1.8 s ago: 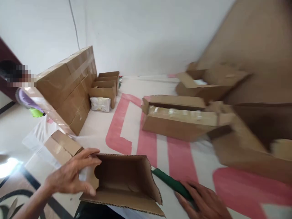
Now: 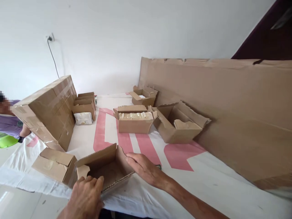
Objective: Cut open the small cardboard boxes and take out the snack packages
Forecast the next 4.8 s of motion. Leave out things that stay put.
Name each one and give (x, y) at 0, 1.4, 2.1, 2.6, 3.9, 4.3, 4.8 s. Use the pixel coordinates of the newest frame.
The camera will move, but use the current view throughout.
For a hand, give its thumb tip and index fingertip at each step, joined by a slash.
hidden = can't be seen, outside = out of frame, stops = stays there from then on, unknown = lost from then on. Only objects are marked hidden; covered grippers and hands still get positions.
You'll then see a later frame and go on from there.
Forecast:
empty open cardboard box: (104, 170) (85, 90) stops
green utility knife: (158, 167) hidden hidden (141, 165) (143, 167) (145, 165) (131, 166)
small cardboard box with tape patch: (55, 166) (55, 166) (55, 166) (55, 166) (72, 171) (94, 172) (103, 169)
left hand: (97, 206)/(103, 187) (92, 94)/(93, 90) (77, 170)/(78, 166) (80, 196)/(83, 193) (57, 168)/(54, 163) (72, 177)/(72, 170) (79, 173)/(80, 170)

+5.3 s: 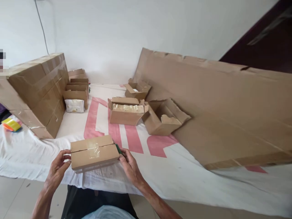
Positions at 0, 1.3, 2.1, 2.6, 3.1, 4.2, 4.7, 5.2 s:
green utility knife: (120, 150) (120, 146) (121, 152) (124, 156) (126, 161) stops
small cardboard box with tape patch: (94, 153) (93, 146) (91, 150) (98, 155) (94, 158) (98, 148) stops
open cardboard box with shiny taped flap: (127, 112) (127, 112) (127, 112) (127, 112) (127, 112) (118, 123) (116, 123) (111, 115)

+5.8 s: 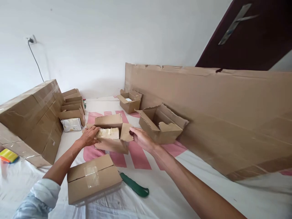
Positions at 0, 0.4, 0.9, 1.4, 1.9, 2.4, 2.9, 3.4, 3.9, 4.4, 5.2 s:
green utility knife: (134, 186) (134, 186) (134, 186) (134, 186) hidden hidden (136, 190) (137, 174) (96, 185) (93, 187) (107, 177)
small cardboard box with tape patch: (93, 179) (93, 179) (93, 179) (93, 179) (93, 179) (93, 179) (93, 179) (95, 188) stops
open cardboard box with shiny taped flap: (109, 135) (112, 139) (77, 130) (73, 130) (73, 133) (72, 129) stops
left hand: (98, 142)/(100, 131) (101, 146)/(102, 137) (69, 137)/(72, 130) (69, 136)/(72, 128) (79, 145)/(72, 143) (77, 135)/(71, 138) (76, 136)/(73, 135) (77, 201)/(77, 188) (80, 204)/(77, 183) (81, 205)/(78, 184) (79, 204)/(75, 182)
right hand: (129, 126)/(127, 130) (120, 142)/(118, 138) (110, 139)/(108, 133) (83, 142)/(82, 136) (92, 147)/(91, 142) (132, 162)/(131, 161) (136, 191)/(134, 179) (143, 176)/(144, 183) (106, 172)/(108, 179) (104, 172)/(108, 180) (115, 165)/(122, 168)

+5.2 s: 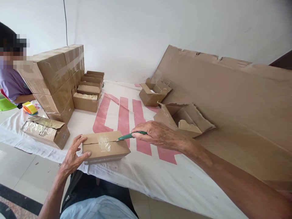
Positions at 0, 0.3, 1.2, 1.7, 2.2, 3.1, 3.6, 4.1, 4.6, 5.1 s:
green utility knife: (129, 136) (151, 131) (122, 140) (123, 137) (151, 139) (168, 160) stops
small cardboard box with tape patch: (105, 147) (105, 146) (108, 146) (109, 145) (111, 145) (110, 142) (110, 147) (109, 144) stops
left hand: (90, 152)/(87, 139) (85, 147)/(83, 146) (90, 149)/(86, 143) (92, 149)/(86, 145) (92, 148)/(90, 144) (94, 131)/(95, 129) (98, 152)/(94, 128) (97, 143)/(103, 141) (97, 141)/(94, 136) (97, 149)/(92, 130)
right hand: (132, 133)/(135, 138) (153, 137)/(149, 137) (125, 139)/(121, 144) (127, 137)/(126, 143) (158, 137)/(155, 141) (117, 149)/(116, 145) (119, 166)/(113, 159) (111, 154)/(108, 145) (120, 148)/(123, 144) (116, 143)/(115, 143)

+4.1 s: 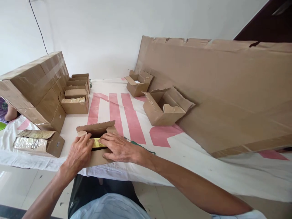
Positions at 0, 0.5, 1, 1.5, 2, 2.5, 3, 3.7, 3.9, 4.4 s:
yellow snack package: (98, 143) (98, 143) (94, 142) (89, 136) (99, 124) (84, 116) (80, 111) (84, 104) (85, 104) (85, 98)
left hand: (88, 147)/(95, 143) (88, 145)/(85, 140) (90, 152)/(83, 134) (90, 150)/(81, 134) (76, 138)/(73, 133) (81, 121)/(79, 118) (79, 116)/(77, 116) (82, 115)/(82, 107) (83, 114)/(82, 107) (83, 108)/(80, 101)
right hand: (103, 154)/(100, 146) (112, 146)/(114, 141) (108, 142)/(108, 142) (105, 129)/(104, 128) (107, 111)/(102, 111) (101, 110)/(100, 117) (109, 112)/(99, 120) (91, 110)/(90, 105) (92, 110)/(91, 105) (92, 106)/(91, 100)

